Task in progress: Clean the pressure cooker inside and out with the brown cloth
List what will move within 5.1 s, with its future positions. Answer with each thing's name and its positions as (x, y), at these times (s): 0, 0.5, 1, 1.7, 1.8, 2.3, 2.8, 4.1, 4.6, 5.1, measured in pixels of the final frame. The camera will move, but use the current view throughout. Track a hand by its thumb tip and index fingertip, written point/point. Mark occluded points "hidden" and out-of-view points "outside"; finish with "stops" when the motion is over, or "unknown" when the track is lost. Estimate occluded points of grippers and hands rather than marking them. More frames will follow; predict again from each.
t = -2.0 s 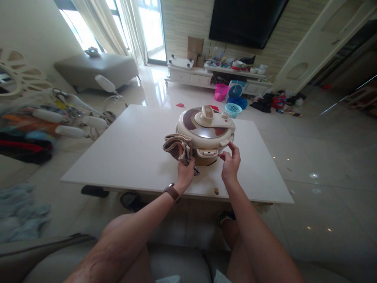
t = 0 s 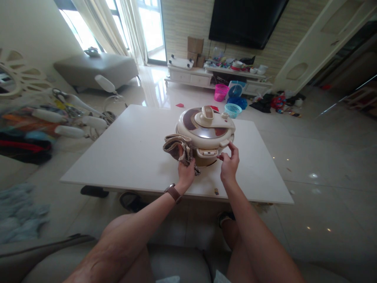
brown patterned cloth: (179, 149) (180, 151) (180, 151) (180, 150) (180, 150) (180, 150) (179, 151) (178, 153) (174, 144) (175, 140)
left hand: (193, 158)/(185, 144) (194, 158)/(190, 149) (194, 158)/(192, 151) (193, 159)/(189, 149) (193, 159)/(189, 149) (193, 158)/(189, 148) (194, 158)/(192, 152) (180, 149)/(180, 148) (174, 143)/(175, 141) (179, 141)/(178, 140)
right hand: (223, 153)/(228, 142) (224, 153)/(228, 141) (223, 152)/(227, 141) (220, 147)/(229, 143) (220, 147)/(229, 142) (219, 148)/(236, 139) (220, 148)/(230, 139) (213, 150)/(220, 141) stops

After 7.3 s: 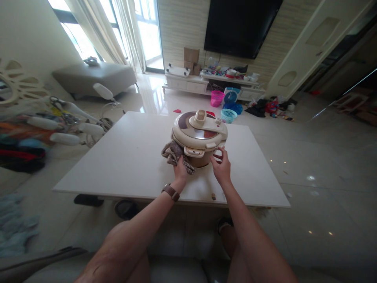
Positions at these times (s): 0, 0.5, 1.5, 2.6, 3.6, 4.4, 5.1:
brown patterned cloth: (185, 156) (179, 140) (169, 143) (161, 142) (254, 144) (198, 138) (231, 147)
right hand: (210, 156)/(216, 147) (210, 156)/(216, 147) (209, 156)/(217, 146) (211, 156)/(219, 146) (254, 149)/(255, 143) (196, 155)/(187, 138) (229, 151)/(230, 151)

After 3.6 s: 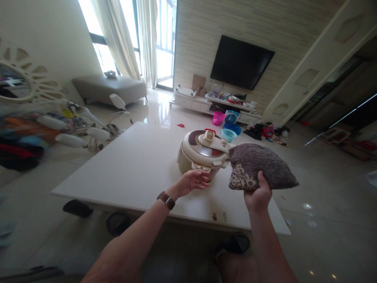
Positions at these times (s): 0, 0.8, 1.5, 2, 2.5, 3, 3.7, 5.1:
brown patterned cloth: (258, 167) (207, 155) (236, 167) (212, 175) (213, 179) (201, 186) (218, 176) hidden
left hand: (202, 173)/(209, 175) (179, 163)/(182, 164) (181, 167)/(185, 167) (197, 163)/(195, 170) (197, 163)/(194, 169) (198, 163)/(195, 171) (198, 164)/(194, 172) (184, 163)/(185, 169)
right hand: (259, 171)/(259, 165) (203, 171)/(197, 154) (234, 170)/(234, 170) (205, 180)/(208, 174) (210, 178)/(209, 176) (206, 181)/(205, 179) (213, 175)/(217, 171) unknown

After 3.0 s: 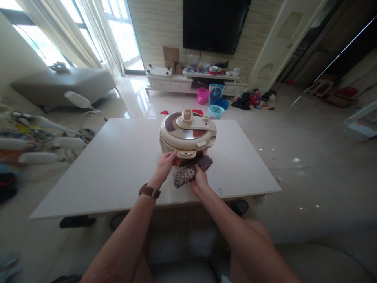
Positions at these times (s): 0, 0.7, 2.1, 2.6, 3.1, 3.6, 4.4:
brown patterned cloth: (192, 171) (206, 157) hidden (200, 163) (215, 155) (206, 159) (210, 160)
left hand: (180, 150)/(180, 158) (180, 150)/(179, 159) (166, 152)/(169, 159) (164, 153)/(166, 158) (164, 153)/(166, 158) (168, 154)/(170, 158) (185, 162)/(186, 162)
right hand: (196, 164)/(195, 163) (200, 157)/(205, 152) unknown

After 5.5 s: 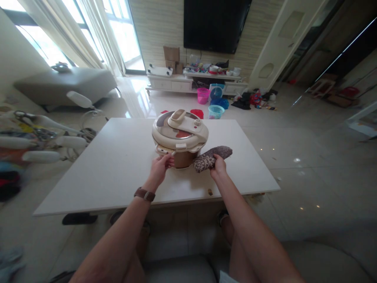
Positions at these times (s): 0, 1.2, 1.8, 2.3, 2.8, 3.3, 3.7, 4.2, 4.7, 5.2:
brown patterned cloth: (213, 158) (210, 158) (210, 158) (211, 160) (214, 160) (208, 164) (167, 158) (169, 129) (168, 127) (157, 127)
cream and brown pressure cooker: (180, 138) (167, 145) (165, 150) (177, 140) (181, 136) stops
left hand: (172, 153)/(172, 158) (157, 163)/(158, 168) (153, 168)/(144, 150) (169, 154)/(157, 139) (184, 160)/(190, 167) (184, 174)/(198, 170) (149, 160)/(156, 156) (177, 146)/(174, 130) (177, 140)/(178, 127) (161, 140)/(158, 134)

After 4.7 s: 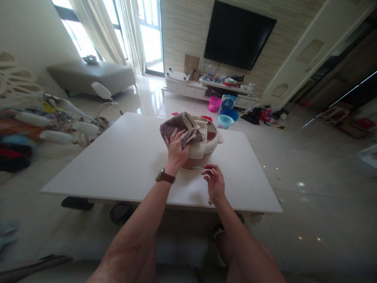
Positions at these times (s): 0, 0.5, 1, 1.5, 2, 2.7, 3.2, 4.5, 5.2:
brown patterned cloth: (181, 130) (171, 129) (169, 147) (164, 152) (184, 168) (176, 165) (181, 165) (172, 160) (170, 155)
left hand: (188, 144)/(191, 132) (172, 142)/(171, 136) (173, 156)/(172, 152) (166, 151)/(168, 148) (191, 169)/(189, 167) (186, 169)/(182, 164) (177, 160)/(178, 155) (173, 158)/(172, 157) (177, 157)/(173, 155)
right hand: (212, 168)/(208, 167) (213, 165)/(210, 164) (214, 161)/(213, 155) (213, 161)/(213, 155) (213, 161)/(212, 154) (214, 161)/(213, 155) (218, 161)/(216, 155) (216, 162)/(214, 157) (213, 162)/(212, 156)

